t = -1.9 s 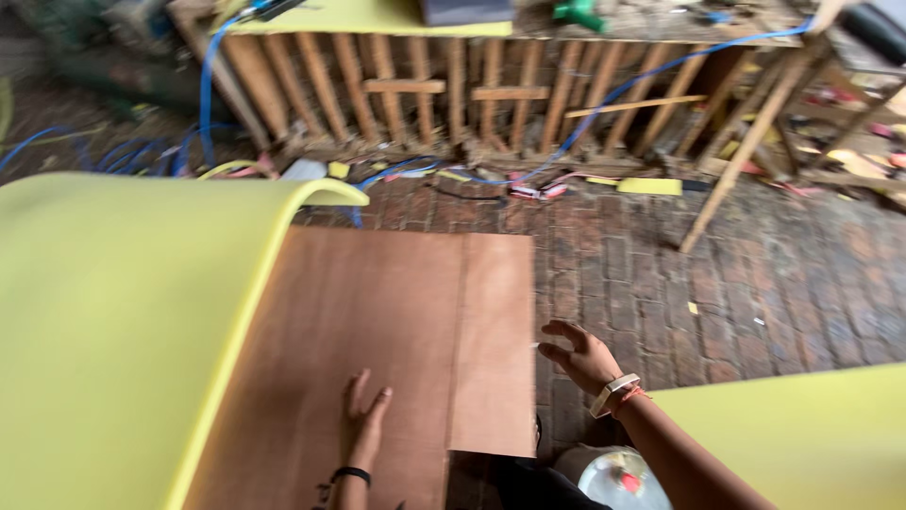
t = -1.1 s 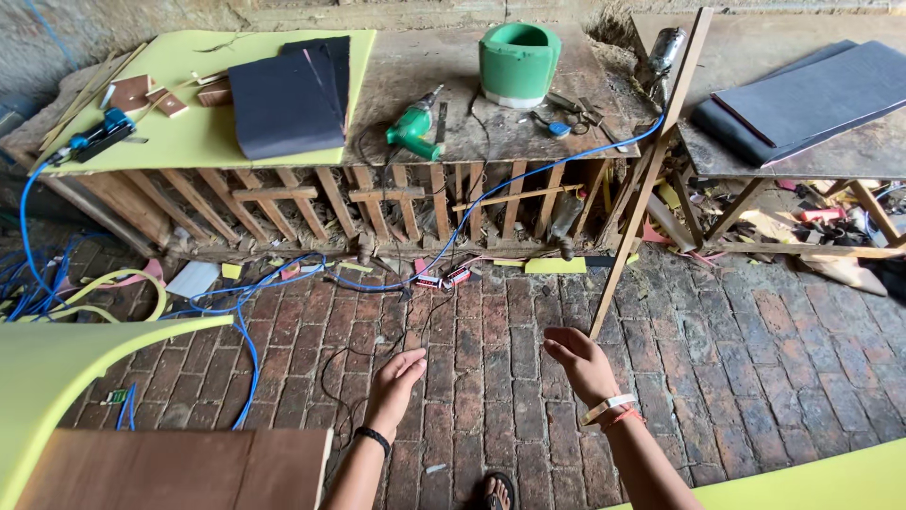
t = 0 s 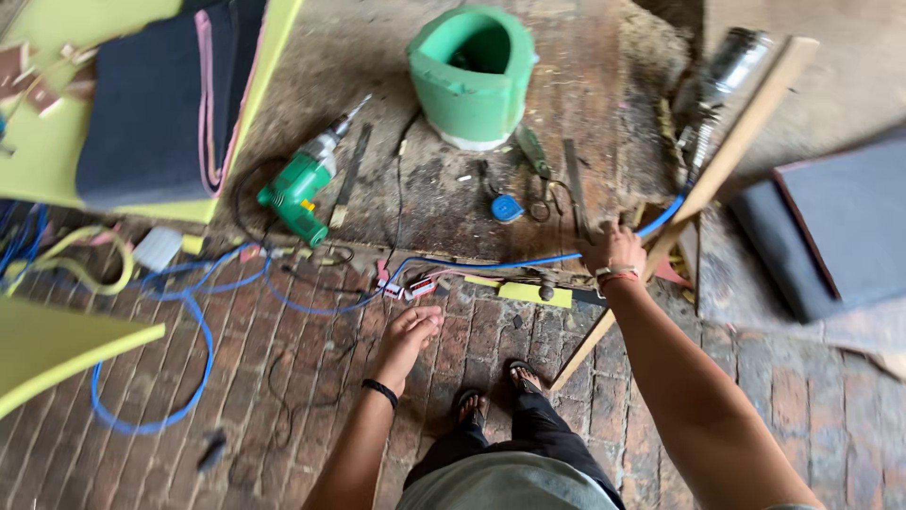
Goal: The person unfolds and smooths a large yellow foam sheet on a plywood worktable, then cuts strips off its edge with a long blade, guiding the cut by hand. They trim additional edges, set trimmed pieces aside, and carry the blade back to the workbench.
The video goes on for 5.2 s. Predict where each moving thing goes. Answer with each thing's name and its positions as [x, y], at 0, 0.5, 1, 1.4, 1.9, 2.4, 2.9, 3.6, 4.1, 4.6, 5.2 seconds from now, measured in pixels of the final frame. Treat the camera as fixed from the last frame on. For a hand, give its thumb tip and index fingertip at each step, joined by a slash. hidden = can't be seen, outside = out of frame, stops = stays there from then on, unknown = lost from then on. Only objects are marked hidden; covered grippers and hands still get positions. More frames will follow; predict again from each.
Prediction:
long metal blade: [575, 191] [590, 170] [359, 162] outside outside outside outside outside outside outside outside
large yellow foam sheet: [50, 347] [50, 347] [50, 347] [50, 347] [50, 347] [50, 347] outside outside outside stops
left hand: [433, 320]/[439, 311] [412, 325]/[412, 318] [286, 394]/[290, 383] [74, 481]/[90, 466] outside outside outside outside outside outside/[3, 441] outside/[12, 438]
right hand: [573, 246]/[602, 230] [599, 218]/[610, 209] [403, 211]/[410, 206] [111, 323]/[105, 317] outside outside outside outside outside outside outside

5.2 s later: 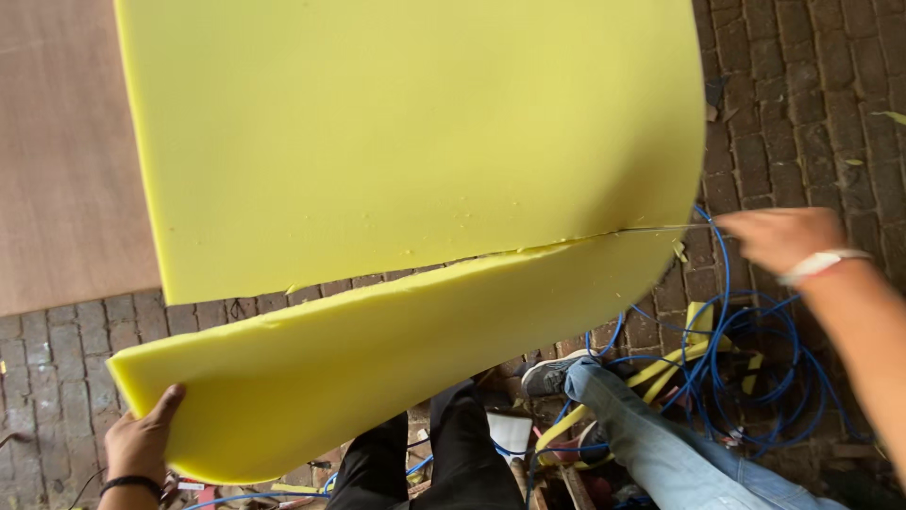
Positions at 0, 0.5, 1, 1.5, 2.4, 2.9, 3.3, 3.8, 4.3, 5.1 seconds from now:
long metal blade: [665, 228] [775, 234] [449, 297] [85, 397] outside outside outside outside [187, 101] [660, 341]
wide yellow foam piece: [382, 347] [371, 351] [195, 447] [102, 452] outside outside outside outside stops
left hand: [176, 387]/[173, 400] [180, 399]/[181, 405] outside outside outside outside outside outside [33, 324]/[24, 308] [399, 264]/[406, 236]
right hand: [736, 240]/[704, 217] [870, 252]/[863, 251] [485, 320]/[486, 310] [131, 398]/[130, 392] outside outside outside outside [214, 221]/[223, 220] [545, 396]/[549, 387]

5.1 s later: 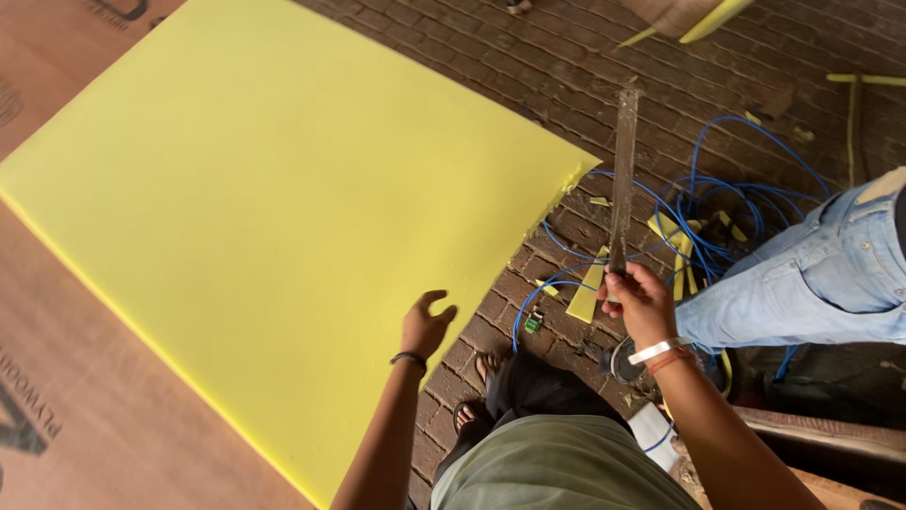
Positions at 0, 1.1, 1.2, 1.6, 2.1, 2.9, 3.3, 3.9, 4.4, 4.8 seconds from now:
long metal blade: [623, 184] [556, 43] [556, 27] outside outside [217, 54] [320, 110] [330, 78] outside outside
left hand: [455, 308]/[443, 293] [479, 160]/[449, 144] [482, 157]/[450, 141] [471, 121]/[431, 116] [360, 93]/[325, 107] [372, 113]/[359, 140] [475, 119]/[485, 143] [497, 179]/[496, 193] [432, 145]/[422, 162] [383, 130]/[370, 149]
right hand: [610, 278]/[607, 272] [602, 96]/[595, 99] [601, 85]/[593, 88] [546, 48]/[540, 50] outside [274, 34]/[276, 43] [324, 76]/[330, 84] [367, 53]/[372, 60] outside outside

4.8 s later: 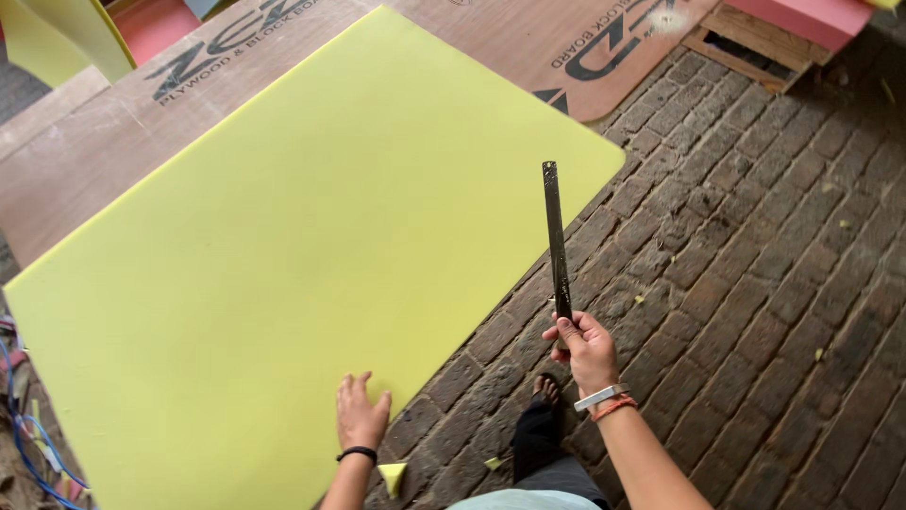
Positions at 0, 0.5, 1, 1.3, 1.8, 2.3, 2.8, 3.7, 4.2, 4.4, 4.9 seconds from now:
long metal blade: [556, 244] [614, 161] [603, 93] [497, 118] [297, 311] [143, 446] [19, 408] outside outside outside outside
left hand: [386, 393]/[366, 373] [472, 300]/[439, 282] [521, 204]/[484, 188] [488, 263]/[468, 259] [426, 481]/[413, 490] outside outside [64, 451]/[78, 441] [26, 326]/[51, 322] [51, 317]/[80, 314] [81, 320]/[103, 321]
right hand: [562, 319]/[555, 322] [629, 232]/[622, 234] [635, 151]/[629, 156] [554, 141]/[550, 146] [374, 263]/[369, 268] [200, 380]/[202, 391] [64, 385]/[65, 379] outside outside outside outside

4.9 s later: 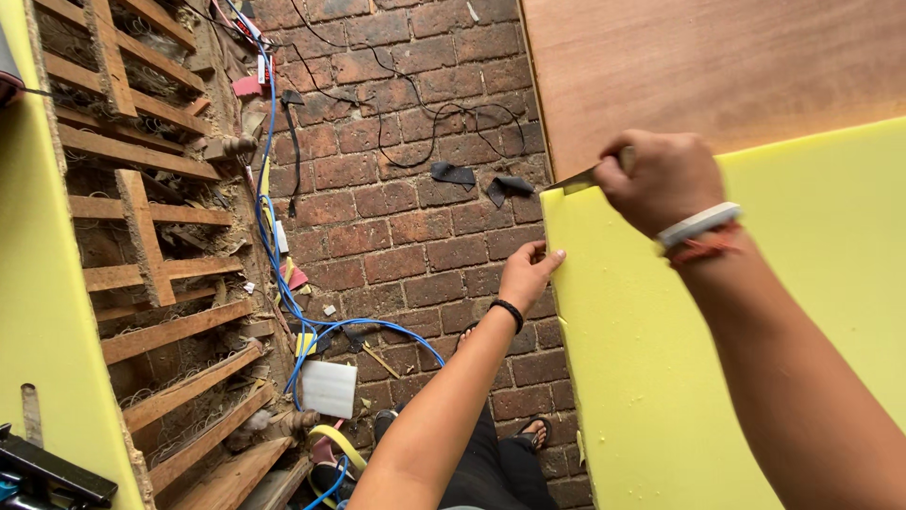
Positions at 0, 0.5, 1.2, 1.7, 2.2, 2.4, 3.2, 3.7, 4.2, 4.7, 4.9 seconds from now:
long metal blade: [578, 181] [580, 211] [587, 254] [616, 283] [596, 330] [616, 335] [612, 393] [618, 432] [635, 461] [626, 501] outside
narrow yellow foam strip: hidden hidden hidden [553, 227] [553, 254] [554, 256] [561, 315] [570, 349] [572, 381] [572, 387] [579, 403]
left hand: [565, 248]/[554, 239] [565, 274]/[554, 264] [571, 308]/[557, 297] [570, 315]/[557, 306] [567, 313]/[558, 311] [567, 312]/[557, 310] [592, 395]/[582, 385] [585, 385]/[571, 377] [591, 444]/[579, 429] [589, 436]/[576, 428] [592, 456]/[581, 440]
right hand: [601, 158]/[605, 159] [593, 191]/[597, 193] [603, 242]/[607, 242] [622, 275]/[624, 272] [614, 317]/[617, 312] [624, 333]/[626, 329] [627, 392]/[629, 386] [629, 429]/[633, 422] [648, 463]/[647, 451] [645, 502]/[643, 491] outside/[657, 506]

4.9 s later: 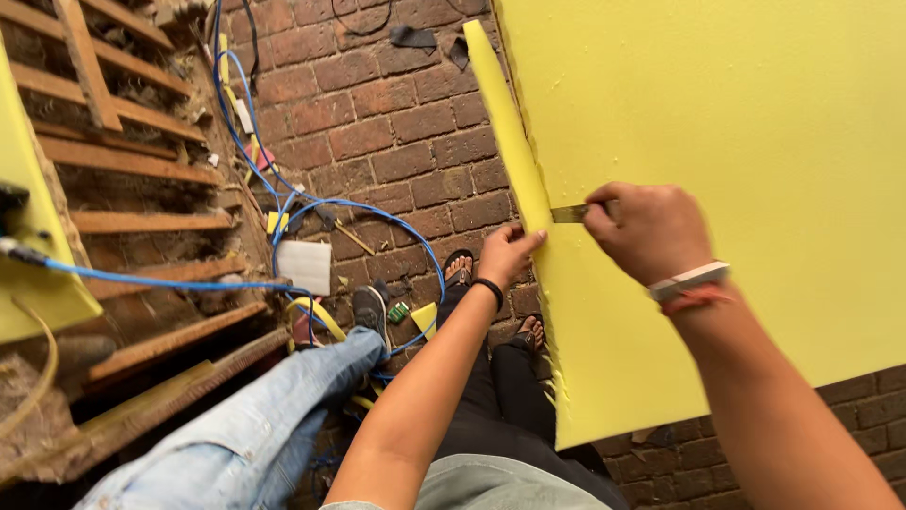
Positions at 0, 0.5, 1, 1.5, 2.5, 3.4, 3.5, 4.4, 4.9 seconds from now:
long metal blade: [572, 214] [566, 259] [593, 290] [580, 330] hidden [794, 418] [797, 434] [583, 306] [566, 296]
large yellow foam sheet: [715, 163] [715, 163] [715, 163] [715, 163] [715, 163] [715, 163] [715, 163] [687, 44] [706, 63]
narrow yellow foam strip: [528, 184] [537, 222] [543, 253] [542, 270] [499, 316] [425, 406] [426, 442] outside outside
left hand: [542, 232]/[535, 232] [551, 273]/[540, 269] [546, 267]/[533, 266] [566, 321]/[554, 317] [524, 341]/[511, 345] [471, 498]/[434, 466] outside [556, 306]/[539, 298] [567, 295]/[554, 288]
right hand: [587, 207]/[587, 207] [577, 248]/[580, 246] [600, 282]/[603, 279] [588, 319]/[590, 316] [604, 405]/[603, 397] [881, 439]/[856, 406] [901, 446]/[872, 414] [618, 297]/[609, 287] [578, 290]/[578, 281]

